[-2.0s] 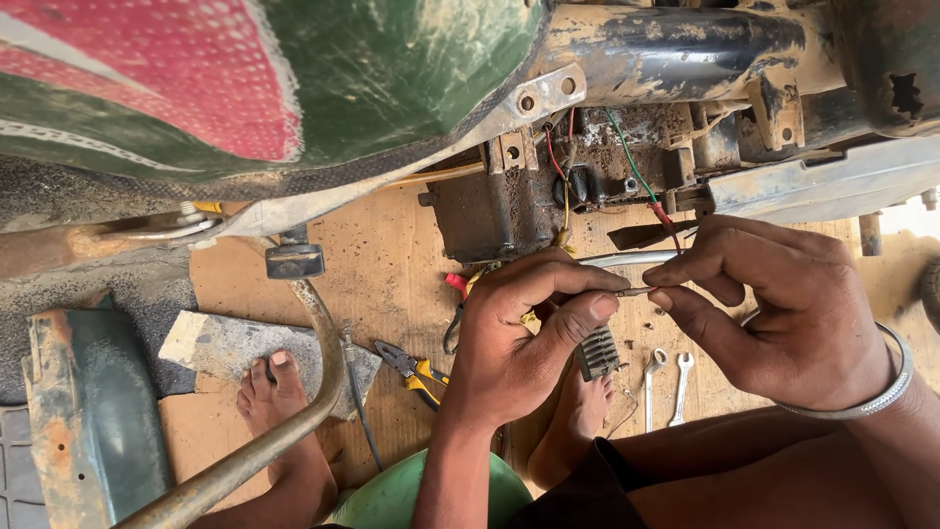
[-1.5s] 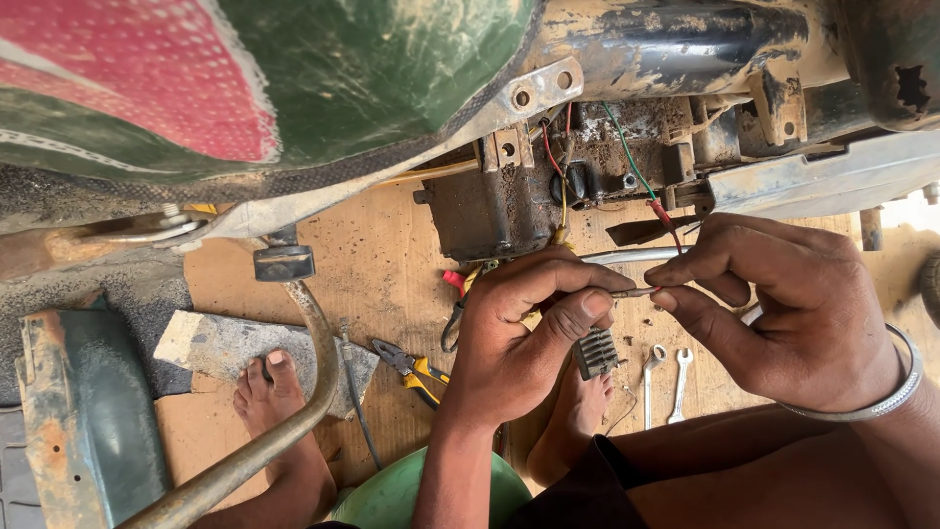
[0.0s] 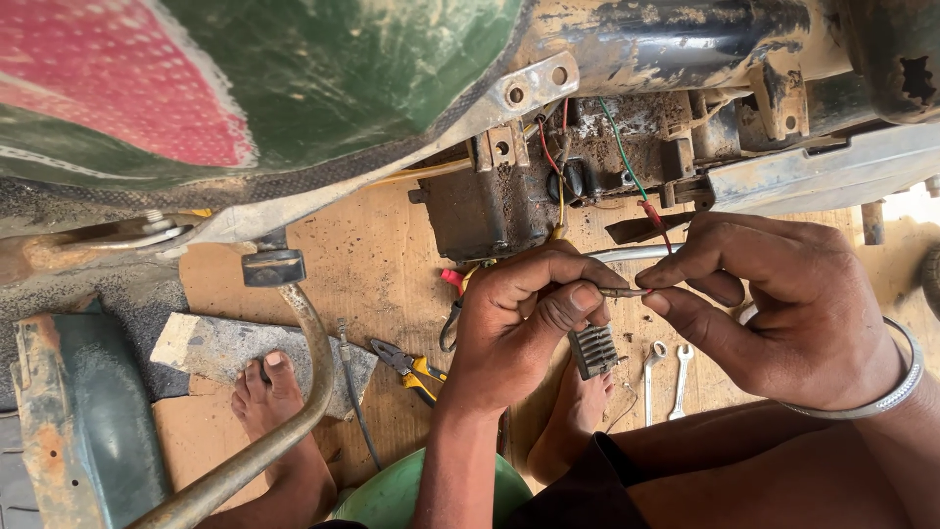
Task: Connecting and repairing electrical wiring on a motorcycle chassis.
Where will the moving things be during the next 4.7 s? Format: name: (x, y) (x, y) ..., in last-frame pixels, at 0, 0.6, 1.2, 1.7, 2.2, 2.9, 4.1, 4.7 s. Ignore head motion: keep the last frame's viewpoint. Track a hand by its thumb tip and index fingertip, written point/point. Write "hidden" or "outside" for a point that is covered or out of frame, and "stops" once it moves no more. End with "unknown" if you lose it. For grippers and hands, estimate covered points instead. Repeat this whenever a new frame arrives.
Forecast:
short thin wire piece with metal end: (624, 292) (635, 304) (630, 294) (636, 296) (636, 298) (640, 310) (647, 297) (650, 275)
left hand: (593, 292)/(613, 285) (606, 306)/(622, 301) (599, 295)/(610, 289) (606, 300)/(615, 294) (606, 298)/(620, 293) (608, 307)/(621, 303) (622, 295)/(623, 297) (620, 273)/(625, 269)
right hand: (661, 306)/(660, 285) (663, 310)/(662, 288) (661, 306)/(653, 283) (670, 306)/(658, 288) (671, 303)/(654, 285) (667, 307)/(650, 294) (669, 311)/(655, 295) (674, 280)/(655, 266)

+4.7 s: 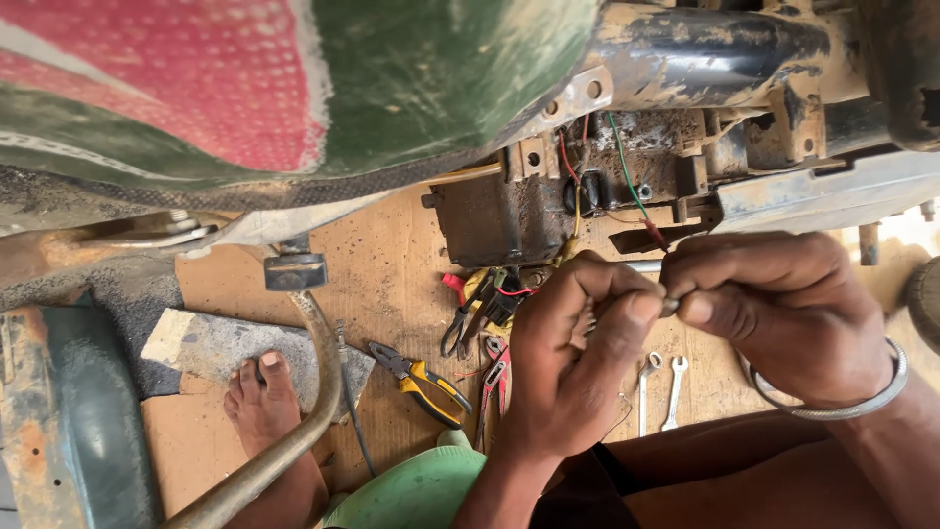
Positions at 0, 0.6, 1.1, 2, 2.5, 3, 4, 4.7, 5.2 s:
short thin wire piece with metal end: (670, 306) (654, 290) (656, 304) (652, 320) (674, 332) (666, 328) (645, 292) (636, 282) (632, 285)
left hand: (643, 306)/(646, 300) (625, 285)/(633, 291) (653, 296)/(644, 296) (633, 301)/(637, 314) (662, 324)/(661, 337) (658, 321)/(656, 329) (632, 278)/(630, 285) (627, 276)/(625, 287) (593, 277)/(596, 261)
right hand: (692, 310)/(673, 294) (657, 302)/(679, 293) (676, 322)/(665, 305) (673, 328)/(658, 320) (684, 338)/(664, 319) (680, 331)/(664, 325) (669, 301)/(653, 307) (652, 297)/(645, 291) (651, 300)/(644, 279)

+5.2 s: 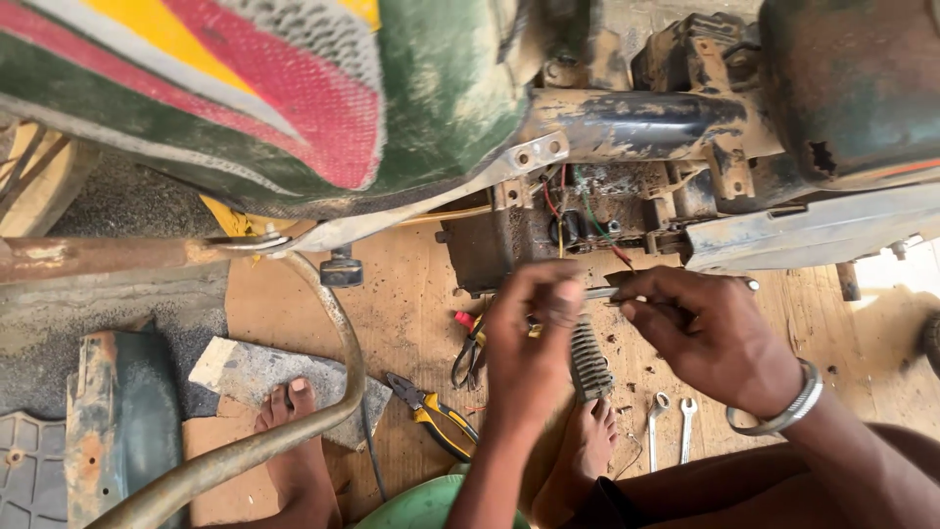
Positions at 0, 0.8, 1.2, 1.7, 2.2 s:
short thin wire piece with metal end: (613, 301) (652, 264) (617, 252) (600, 245) (596, 248)
left hand: (576, 289)/(580, 279) (576, 228)/(572, 212) (572, 233)/(566, 214) (565, 236)/(570, 220) (573, 254)/(576, 245)
right hand: (628, 312)/(621, 296) (677, 265)/(660, 268) (643, 261)/(629, 257) (623, 267)/(607, 246) (612, 265)/(609, 251)

